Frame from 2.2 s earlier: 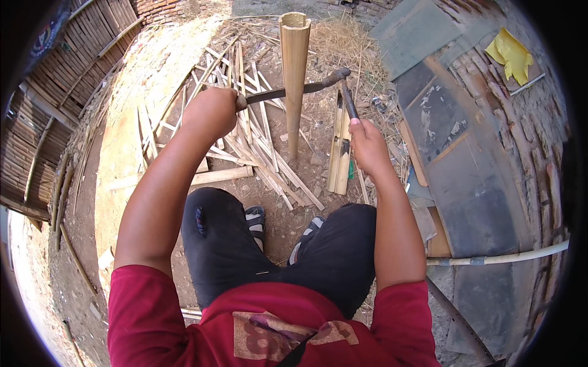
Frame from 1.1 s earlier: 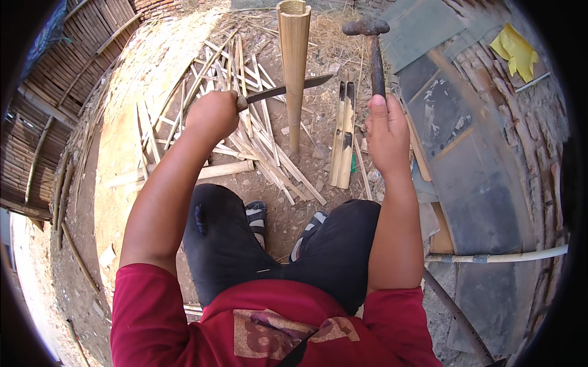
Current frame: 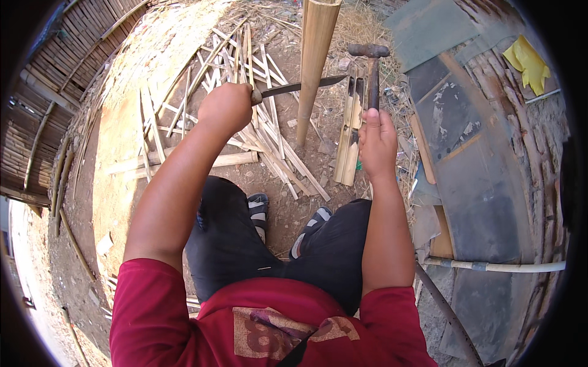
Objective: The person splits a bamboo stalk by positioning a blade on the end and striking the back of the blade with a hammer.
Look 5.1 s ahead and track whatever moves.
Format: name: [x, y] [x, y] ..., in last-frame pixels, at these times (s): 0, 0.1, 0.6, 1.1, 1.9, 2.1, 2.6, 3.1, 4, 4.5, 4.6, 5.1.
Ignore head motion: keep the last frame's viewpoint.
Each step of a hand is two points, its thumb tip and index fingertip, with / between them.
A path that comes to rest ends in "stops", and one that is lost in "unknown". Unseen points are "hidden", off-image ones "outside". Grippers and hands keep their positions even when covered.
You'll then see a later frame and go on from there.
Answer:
long knife with wooden handle: [288, 88] [283, 87] [289, 87] [289, 91] [288, 94] [286, 95] [287, 93] [294, 100] [284, 95] [291, 92] [291, 92] [281, 92]
ball-peen hammer: [374, 83] [391, 74] [378, 72] [354, 92] [359, 95] [393, 76] [344, 96] [347, 96] [374, 75] [341, 97] [336, 85] [308, 102]
left hand: [247, 102]/[244, 100] [246, 100]/[239, 100] [253, 101]/[244, 101] [252, 101]/[246, 101] [253, 105]/[248, 105] [252, 105]/[246, 105] [249, 102]/[246, 103] [252, 110]/[255, 109] [248, 106]/[245, 107] [257, 100]/[251, 101] [258, 101]/[252, 104] [255, 104]/[249, 106]
right hand: [369, 111]/[361, 121] [380, 105]/[371, 112] [373, 99]/[363, 112] [355, 114]/[353, 125] [360, 116]/[356, 128] [384, 104]/[371, 112] [354, 113]/[348, 125] [351, 118]/[350, 129] [367, 104]/[358, 116] [353, 122]/[345, 134] [337, 118]/[331, 130] [311, 125]/[317, 133]

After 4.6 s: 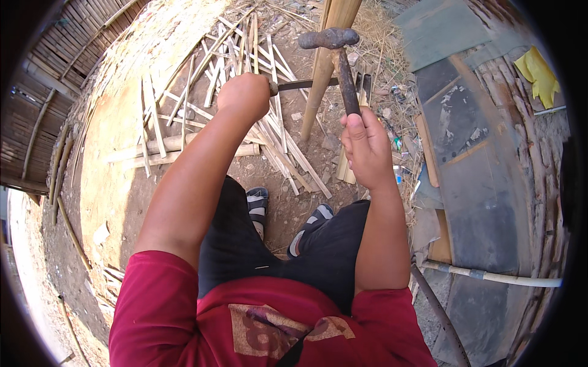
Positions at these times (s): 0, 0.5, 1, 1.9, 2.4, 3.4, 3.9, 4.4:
ball-peen hammer: [347, 81] [315, 96] [316, 90] [348, 81] [318, 102] [376, 94] [399, 80] [401, 81]
long bamboo stalk: [322, 70] [322, 62] [340, 72] [327, 74] [333, 69] [321, 69] [322, 65] [321, 72]
left hand: [262, 93]/[256, 95] [259, 96]/[252, 98] [267, 102]/[267, 101] [269, 99]/[266, 99] [271, 103]/[266, 103] [266, 98]/[259, 95] stops
right hand: [347, 116]/[339, 128] [318, 121]/[323, 130] [322, 118]/[323, 123] [343, 113]/[343, 117] [327, 128]/[330, 135] [379, 117]/[376, 129] [391, 108]/[383, 119] [397, 110]/[391, 120]

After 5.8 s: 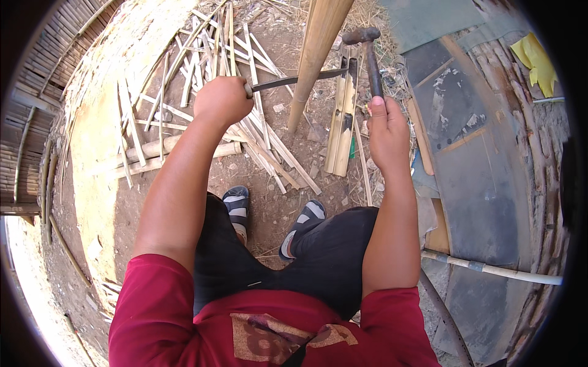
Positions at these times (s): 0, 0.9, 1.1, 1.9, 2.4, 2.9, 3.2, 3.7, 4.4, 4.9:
long knife with wooden handle: [283, 82] [281, 81] [279, 81] [280, 77] [276, 79] [284, 86] [288, 81] [297, 81] stops
ball-peen hammer: [373, 68] [364, 76] [386, 61] [353, 91] [361, 87] [389, 69] [389, 65] [366, 88] [354, 94] [384, 77]
long bamboo stalk: [311, 62] [308, 68] [307, 64] [303, 67] [299, 66] [309, 71] [311, 72] [321, 72] [333, 59] [334, 52]
left hand: [243, 99]/[239, 95] [241, 99]/[238, 95] [241, 97]/[237, 95] [243, 97]/[239, 93] [239, 98]/[236, 94] [248, 104]/[243, 100] [250, 97]/[246, 92] [258, 94]/[255, 90] stops
right hand: [376, 97]/[370, 110] [368, 103]/[362, 117] [373, 98]/[364, 112] [356, 110]/[358, 122] [368, 109]/[367, 126] [380, 101]/[371, 115] [389, 96]/[380, 110] [375, 106]/[374, 118] [364, 112]/[365, 126] [379, 104]/[372, 117]

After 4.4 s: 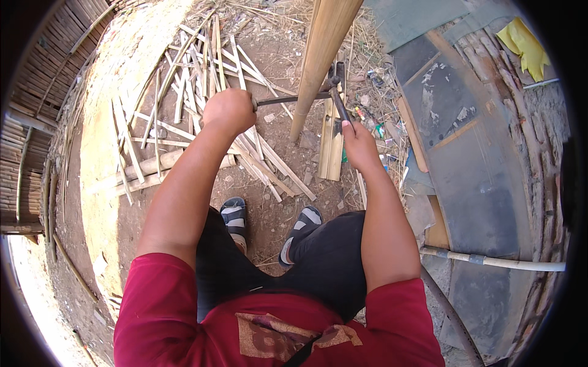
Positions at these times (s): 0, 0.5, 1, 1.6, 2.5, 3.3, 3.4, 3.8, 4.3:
long knife with wooden handle: [283, 99] [284, 96] [282, 88] [277, 87] [275, 89] [288, 87] [297, 87] stops
ball-peen hammer: [338, 101] [365, 81] [341, 96] [369, 75] [352, 79] [373, 91] [380, 99] [354, 93] [317, 101]
long bamboo stalk: [315, 68] [316, 61] [307, 63] [300, 64] [300, 62] [316, 57] [334, 59] [332, 71] [335, 62]
left hand: [246, 113]/[243, 108] [245, 109]/[242, 104] [245, 102]/[241, 99] [240, 103]/[237, 98] [238, 103]/[235, 98] [250, 103]/[248, 95] [259, 99]/[262, 90] [269, 100]/[257, 93] [256, 98]/[256, 96]
right hand: [349, 118]/[351, 131] [361, 109]/[356, 122] [354, 115]/[352, 127] [364, 102]/[358, 114] [351, 101]/[346, 114] [375, 116]/[365, 129] [385, 123]/[375, 136] [355, 125]/[349, 134] [323, 122]/[325, 132]

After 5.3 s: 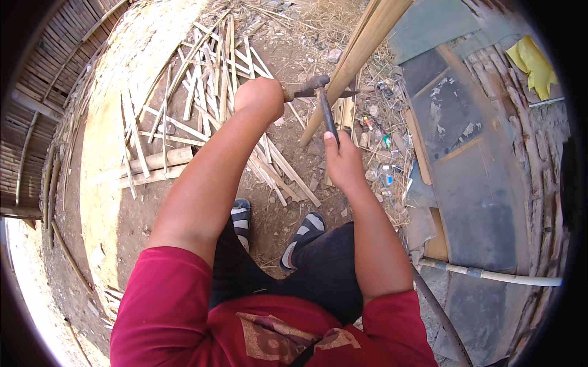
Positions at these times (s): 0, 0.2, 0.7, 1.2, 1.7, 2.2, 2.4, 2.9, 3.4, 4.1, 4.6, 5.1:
ball-peen hammer: [326, 109] [367, 92] [324, 109] [377, 105] [377, 98] [397, 85] [381, 89] [397, 88] [359, 100] [375, 106] [392, 82] [363, 104]
long bamboo stalk: [346, 69] [347, 72] [342, 69] [342, 63] [328, 67] [332, 75] [330, 70] [332, 74] [347, 70] [336, 69] [318, 72] [324, 70]
left hand: [271, 104]/[268, 101] [270, 104]/[270, 101] [266, 107]/[265, 103] [271, 111]/[264, 105] [265, 108]/[260, 104] [270, 109]/[264, 105] [268, 108]/[260, 106] [270, 111]/[262, 109] [270, 112]/[262, 111] [265, 111]/[260, 108] stops
right hand: [337, 128]/[339, 133] [348, 125]/[343, 134] [331, 131]/[334, 139] [384, 136]/[377, 148] [377, 118]/[376, 126] [386, 112]/[383, 123] [382, 111]/[380, 123] [380, 112]/[379, 121] [366, 116]/[365, 125] [376, 125]/[375, 134] [377, 109]/[377, 122] [370, 119]/[370, 129]

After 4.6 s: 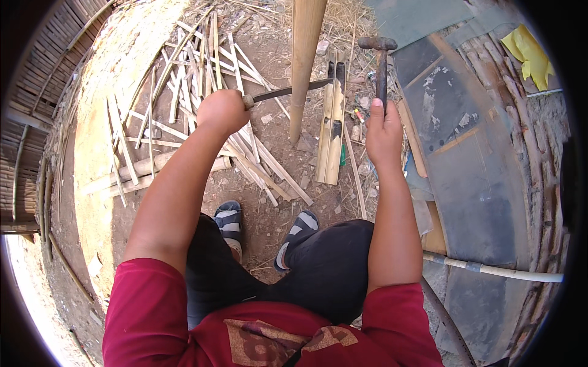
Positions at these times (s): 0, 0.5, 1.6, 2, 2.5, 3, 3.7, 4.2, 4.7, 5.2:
ball-peen hammer: [381, 74] [351, 99] [355, 88] [361, 76] [355, 89] [356, 90] [360, 88] [373, 88] [327, 112] [329, 90]
long bamboo stalk: [302, 67] [308, 65] [312, 61] [309, 64] [311, 65] [305, 63] [303, 64] [303, 73] [316, 62] [302, 72]
right hand: [367, 104]/[367, 118] [359, 114]/[360, 125] [356, 108]/[358, 119] [358, 103]/[358, 114] [346, 112]/[351, 122] [357, 112]/[356, 123] [359, 111]/[359, 122] [359, 113]/[359, 123] [346, 136]/[345, 147] [336, 122]/[330, 131]

